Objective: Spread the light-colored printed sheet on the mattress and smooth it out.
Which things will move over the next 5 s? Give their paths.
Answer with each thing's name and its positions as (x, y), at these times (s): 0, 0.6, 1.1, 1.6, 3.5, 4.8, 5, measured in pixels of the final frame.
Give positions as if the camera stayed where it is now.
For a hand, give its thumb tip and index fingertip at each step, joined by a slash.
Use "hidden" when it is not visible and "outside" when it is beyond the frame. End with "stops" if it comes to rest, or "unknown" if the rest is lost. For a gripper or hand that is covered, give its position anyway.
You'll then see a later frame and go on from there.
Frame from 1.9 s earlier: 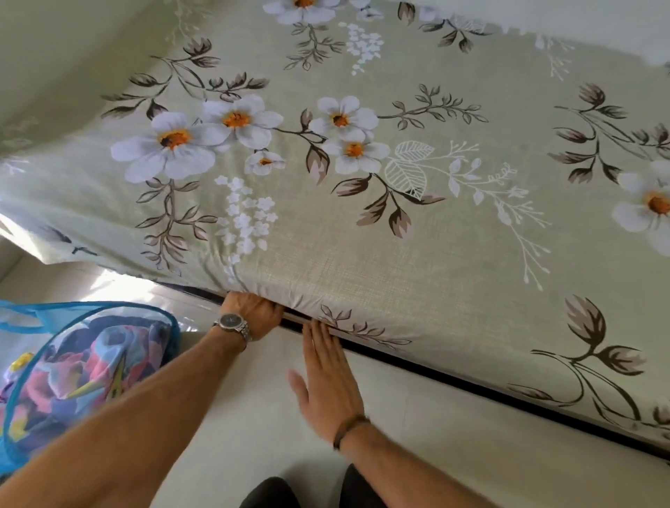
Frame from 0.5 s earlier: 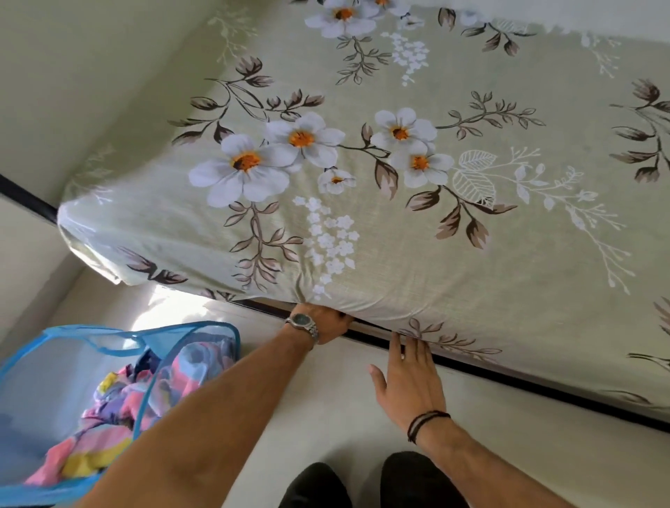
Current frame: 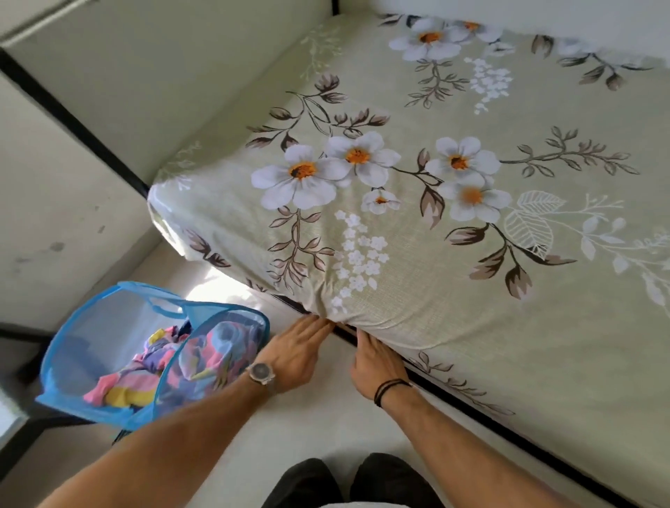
light green floral bedsheet: (450, 220) (445, 218) (434, 221) (418, 213) (346, 183) (313, 172) (314, 172)
left hand: (314, 346)/(330, 319) (302, 319)/(298, 304) (276, 275)/(270, 276) (283, 287)/(264, 278) (245, 250)/(246, 251) (160, 206)/(187, 200) (161, 207)/(193, 204)
right hand: (358, 355)/(362, 312) (352, 342)/(358, 326) (339, 338)/(360, 315) (301, 340)/(313, 307) (245, 266)/(250, 250) (195, 259)/(223, 236) (191, 253)/(199, 233)

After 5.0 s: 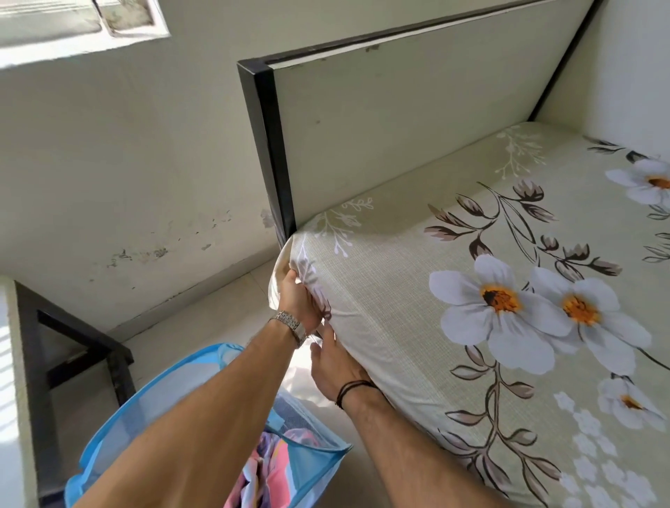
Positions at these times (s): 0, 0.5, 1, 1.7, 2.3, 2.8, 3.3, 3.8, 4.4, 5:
light green floral bedsheet: (513, 304) (506, 302) (501, 302) (505, 302) (506, 301) (506, 298) (504, 299) (537, 309) (579, 311) (644, 371)
left hand: (298, 266)/(328, 272) (308, 279)/(286, 284) (272, 271)/(279, 262) (301, 263)/(316, 261) (306, 273)/(304, 274) (291, 280)/(299, 279) (292, 259)/(303, 272) (328, 254)/(330, 266) (361, 272)/(358, 251) (410, 290)/(407, 259)
right hand: (313, 339)/(326, 312) (313, 342)/(324, 300) (309, 338)/(325, 301) (305, 337)/(315, 307) (316, 349)/(317, 306) (316, 346)/(319, 305) (299, 334)/(319, 309) (303, 385)/(297, 342) (381, 305)/(383, 272) (511, 341)/(520, 307)

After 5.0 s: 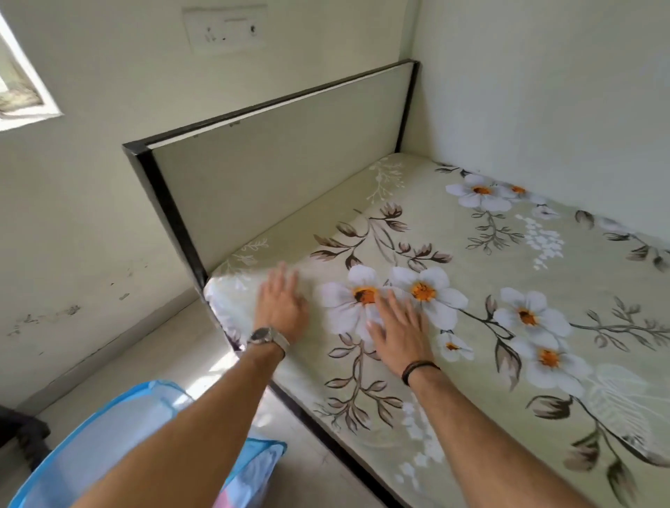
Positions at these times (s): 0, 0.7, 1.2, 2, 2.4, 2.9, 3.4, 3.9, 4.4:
light green floral bedsheet: (482, 325) (584, 394) outside outside outside outside outside outside outside
left hand: (299, 298)/(296, 274) (435, 440)/(432, 395) outside outside unknown
right hand: (372, 320)/(379, 294) outside/(613, 477) outside outside unknown

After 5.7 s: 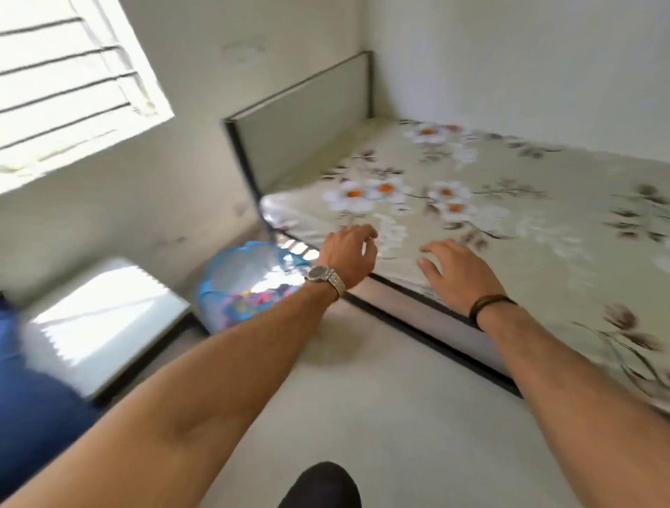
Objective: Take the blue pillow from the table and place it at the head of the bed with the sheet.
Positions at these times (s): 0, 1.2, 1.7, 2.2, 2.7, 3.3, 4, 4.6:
navy blue pillow: (26, 419) outside outside (220, 163) (397, 121) (371, 120) (369, 161) (367, 171)
left hand: (368, 245)/(374, 242) outside outside (135, 143)/(148, 165) (341, 83)/(341, 93) (350, 72)/(345, 83) (361, 124)/(346, 127) (379, 109)/(366, 115)
right hand: (422, 258)/(423, 251) outside/(3, 366) outside (260, 143)/(280, 162) (448, 106)/(452, 122) (409, 101)/(409, 110) (405, 121)/(421, 134) (414, 132)/(429, 145)

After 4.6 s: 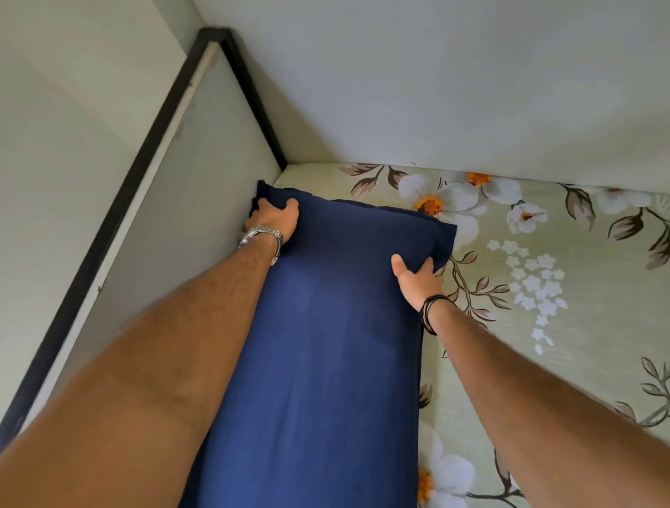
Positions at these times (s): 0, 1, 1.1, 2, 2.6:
navy blue pillow: (325, 372) (328, 363) (330, 363) (312, 373) (305, 388)
left hand: (291, 199)/(263, 201) (313, 220)/(295, 199) (308, 236)/(286, 214) (181, 473)/(170, 475) outside
right hand: (397, 254)/(430, 257) (409, 250)/(416, 259) (422, 238)/(424, 248) (374, 458)/(388, 463) outside

